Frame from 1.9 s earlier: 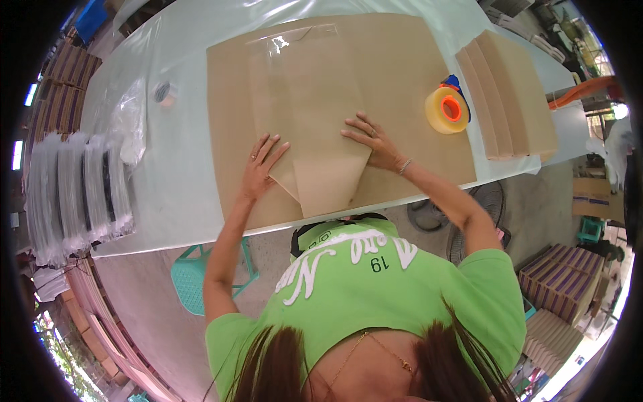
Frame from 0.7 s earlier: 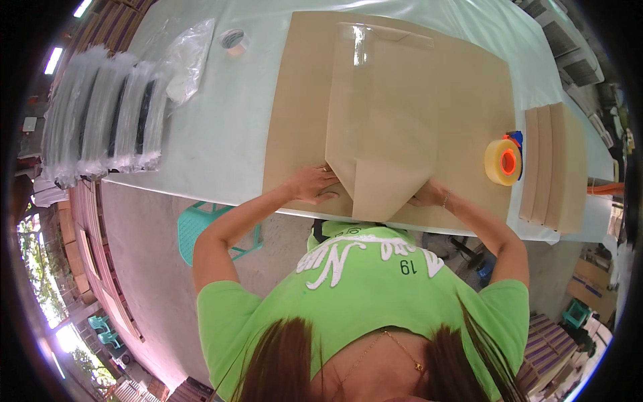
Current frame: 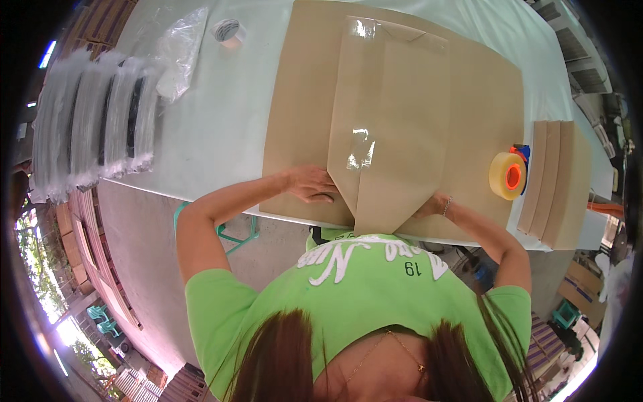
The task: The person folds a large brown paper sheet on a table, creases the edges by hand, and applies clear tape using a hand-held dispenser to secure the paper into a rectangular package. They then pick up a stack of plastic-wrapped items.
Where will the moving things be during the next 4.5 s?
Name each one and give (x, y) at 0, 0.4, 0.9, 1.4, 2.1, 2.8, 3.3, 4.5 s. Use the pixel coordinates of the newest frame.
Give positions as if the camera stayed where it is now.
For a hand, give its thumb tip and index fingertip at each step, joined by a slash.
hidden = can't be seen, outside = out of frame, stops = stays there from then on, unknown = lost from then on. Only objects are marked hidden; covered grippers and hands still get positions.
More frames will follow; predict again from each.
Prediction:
brown paper-wrapped package: (388, 113) (391, 116) (369, 122) (372, 122) (373, 119) (378, 118) (376, 113) (392, 127)
left hand: (332, 202)/(346, 191) (342, 201)/(357, 190) (331, 202)/(343, 187) (324, 208)/(334, 190) (325, 208)/(333, 184) (365, 232)/(361, 210) (312, 170)/(314, 162) (359, 194)/(366, 196)

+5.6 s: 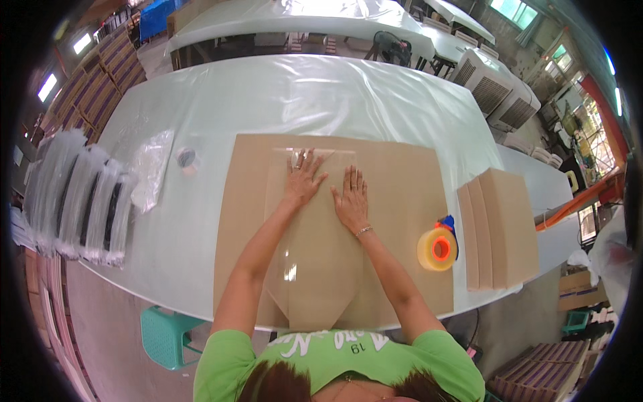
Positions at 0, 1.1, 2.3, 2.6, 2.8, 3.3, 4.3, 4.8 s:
brown paper-wrapped package: (313, 226) (311, 224) (311, 229) (308, 233) (307, 237) (307, 229) (306, 221) (305, 217)
left hand: (326, 175)/(321, 153) (306, 250)/(312, 227) (319, 225)/(321, 202) (318, 263)/(324, 235) (319, 281)/(326, 252) (315, 287)/(326, 256) (280, 284)/(266, 248) (282, 276)/(253, 250)
right hand: (333, 188)/(348, 168) (314, 235)/(310, 213) (325, 218)/(324, 194) (323, 255)/(325, 225) (325, 271)/(327, 239) (335, 284)/(328, 250) (322, 279)/(320, 242) (321, 274)/(319, 239)

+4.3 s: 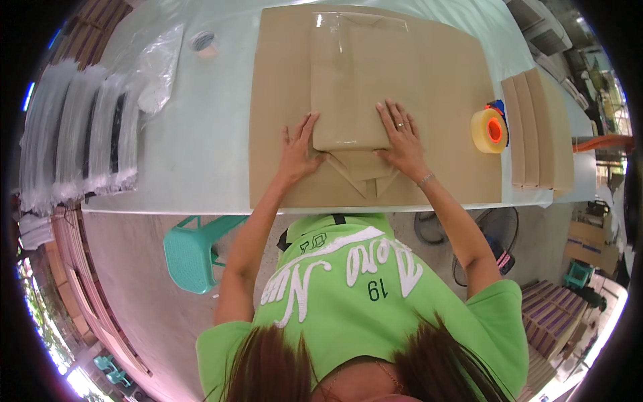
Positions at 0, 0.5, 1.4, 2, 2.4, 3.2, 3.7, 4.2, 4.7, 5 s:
brown paper-wrapped package: (362, 82) (360, 79) (357, 82) (376, 92) (375, 84) (372, 84) (371, 83) (371, 86) (369, 94) (370, 93)
left hand: (330, 157)/(315, 114) (331, 148)/(298, 119) (337, 156)/(346, 147) (375, 170)/(379, 166) (376, 163)/(378, 158) (381, 159)/(380, 156) (387, 152)/(382, 150) (388, 145)/(388, 132) (338, 163)/(351, 141) (349, 155)/(350, 140)
right hand: (377, 151)/(380, 105) (376, 144)/(378, 101) (371, 139)/(371, 100) (386, 155)/(387, 113) (409, 154)/(403, 119) (431, 159)/(425, 124) (420, 154)/(424, 136) (395, 137)/(396, 135) (394, 133)/(395, 131) (395, 132)/(397, 131)

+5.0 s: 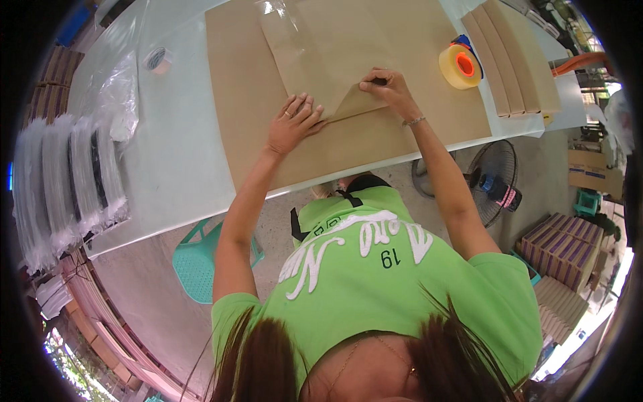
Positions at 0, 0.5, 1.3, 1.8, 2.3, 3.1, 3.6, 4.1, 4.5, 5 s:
blue and orange tape dispenser: (461, 64) (461, 64) (461, 64) (461, 64) (461, 64) (461, 64) (461, 64) (457, 64) (449, 59) (443, 40)
left hand: (322, 121)/(318, 106) (348, 115)/(335, 105) (358, 88)/(349, 89) (358, 89)/(349, 90) (358, 86)/(348, 90) (357, 85)/(348, 86) (350, 99)/(332, 77) (335, 91)/(294, 71) (327, 88)/(287, 67) unknown
right hand: (361, 86)/(364, 85) (362, 85)/(365, 84) (400, 111)/(395, 75) (394, 102)/(392, 81) (395, 100)/(393, 76) (358, 94)/(365, 85) (354, 85)/(359, 75) (443, 56)/(453, 46) (461, 64)/(461, 57) (456, 42)/(451, 31)

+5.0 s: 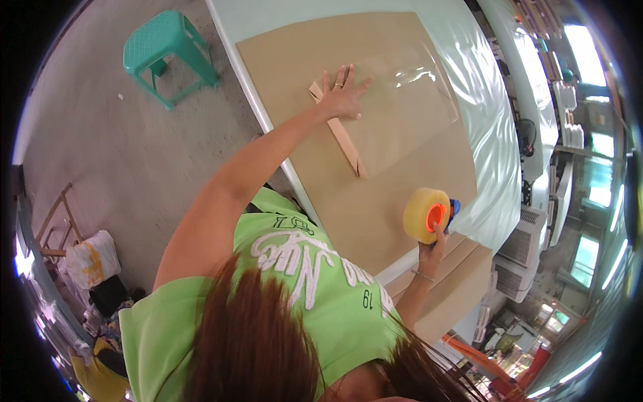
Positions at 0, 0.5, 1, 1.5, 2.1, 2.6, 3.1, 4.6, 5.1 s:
blue and orange tape dispenser: (430, 215) (383, 131) (372, 125) (372, 122) (363, 109) (363, 117) (371, 117) (397, 210) (396, 210)
right hand: (435, 224)/(443, 220) (386, 156)/(393, 131) (380, 151)/(384, 124) (373, 146)/(376, 116) (359, 111)/(361, 94) (355, 102)/(355, 90) (350, 94)/(349, 87) (397, 215)/(397, 193) (398, 218)/(398, 195)

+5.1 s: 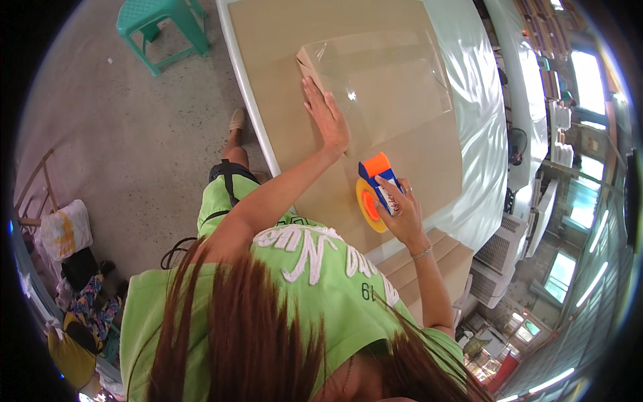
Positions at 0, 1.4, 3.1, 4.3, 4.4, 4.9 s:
brown paper-wrapped package: hidden hidden (377, 83) (367, 91) (377, 93) (384, 99)
blue and orange tape dispenser: (377, 193) (405, 191) (393, 181) (395, 206) stops
right hand: (378, 203)/(380, 179) (383, 168)/(381, 171) (407, 189)/(423, 176) (384, 159)/(393, 155) (376, 154)/(382, 152) (383, 167)/(384, 158)

